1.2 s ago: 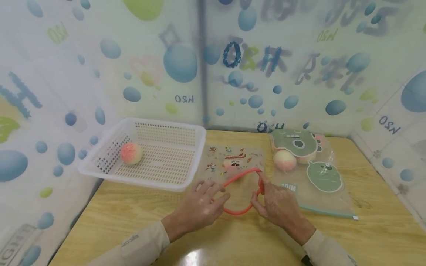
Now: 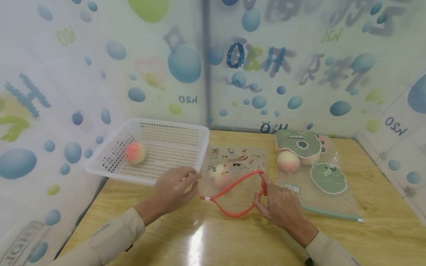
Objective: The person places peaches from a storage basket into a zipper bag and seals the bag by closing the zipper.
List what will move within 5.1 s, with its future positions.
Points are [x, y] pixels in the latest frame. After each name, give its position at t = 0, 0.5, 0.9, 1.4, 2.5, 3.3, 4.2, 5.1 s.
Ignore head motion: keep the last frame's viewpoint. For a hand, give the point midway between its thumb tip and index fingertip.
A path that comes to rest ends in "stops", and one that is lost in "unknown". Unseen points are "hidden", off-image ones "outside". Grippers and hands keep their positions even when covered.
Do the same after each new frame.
pink and yellow peach: [136, 153] [136, 153] [136, 153] hidden [138, 152] [141, 155] [145, 153] [156, 152]
left hand: [194, 180] [179, 168] [167, 156] [148, 146] [133, 152] [140, 155] [145, 153] [156, 154]

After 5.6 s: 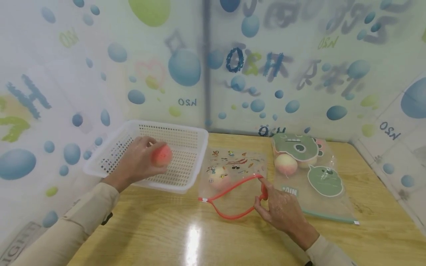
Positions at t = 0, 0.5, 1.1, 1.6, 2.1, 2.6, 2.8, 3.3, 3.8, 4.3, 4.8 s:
pink and yellow peach: [161, 155] [163, 152] [175, 153] [190, 165] [208, 185] [224, 203] [228, 212] [237, 212] [239, 209] [246, 182] [254, 168]
left hand: [163, 157] [161, 154] [173, 156] [187, 168] [205, 190] [219, 210] [225, 218] [235, 216] [238, 210] [224, 202] [208, 196]

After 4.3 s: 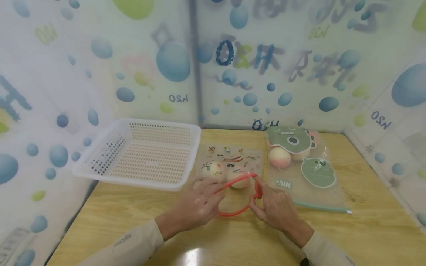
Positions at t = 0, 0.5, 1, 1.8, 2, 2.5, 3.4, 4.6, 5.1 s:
pink and yellow peach: [214, 171] [214, 171] [214, 171] [217, 169] [217, 169] [216, 181] [213, 181] [211, 183] [210, 185]
pink and yellow peach: [238, 177] [246, 163] [246, 163] [239, 164] [238, 165] [240, 174] hidden hidden hidden
clear cartoon-print bag with red zipper: [230, 174] [230, 176] [232, 176] [235, 171] [235, 169] [238, 174] [244, 175] stops
left hand: [217, 199] [201, 194] [194, 194] [189, 186] [188, 183] [189, 175] [200, 184] [202, 190] [202, 191]
right hand: [250, 189] [253, 184] [258, 183] [278, 176] [280, 173] [282, 166] [205, 184] [210, 189] [215, 192]

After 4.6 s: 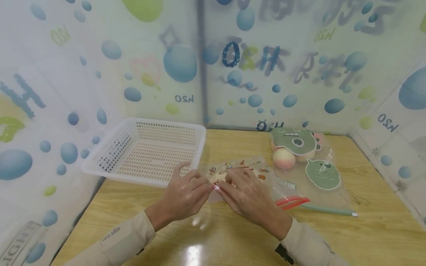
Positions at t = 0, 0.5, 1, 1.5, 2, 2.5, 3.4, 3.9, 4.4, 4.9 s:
clear cartoon-print bag with red zipper: [246, 175] [246, 176] [246, 176] [246, 176] [247, 175] [244, 176] [239, 179] stops
right hand: [215, 188] [220, 191] [223, 191] [223, 189] [221, 189] [224, 189] [234, 194] [241, 198] [245, 198] [249, 198]

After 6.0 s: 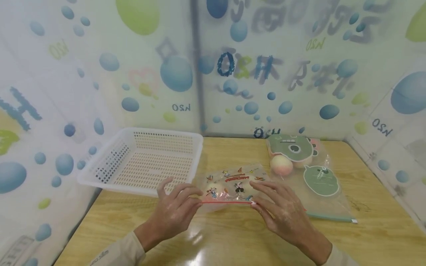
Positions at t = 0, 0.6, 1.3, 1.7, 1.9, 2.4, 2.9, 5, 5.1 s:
clear cartoon-print bag with red zipper: [235, 187] [235, 187] [234, 188] [234, 188] [234, 188] [235, 188] [234, 189] [234, 194] [234, 196]
left hand: [197, 202] [204, 205] [200, 206] [199, 206] [199, 206] [198, 206] [198, 206] [193, 218] [194, 227]
right hand: [248, 204] [245, 207] [247, 207] [248, 207] [249, 207] [253, 210] [256, 211] unknown

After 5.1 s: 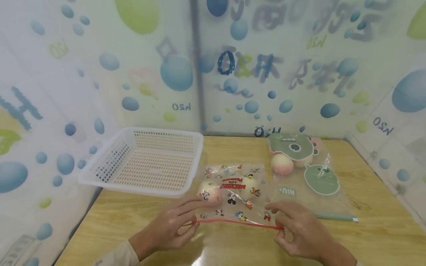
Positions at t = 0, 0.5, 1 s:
clear cartoon-print bag with red zipper: [234, 196] [234, 207] [232, 201]
left hand: [194, 226] [213, 229] [209, 221]
right hand: [279, 232] [248, 226] [241, 221]

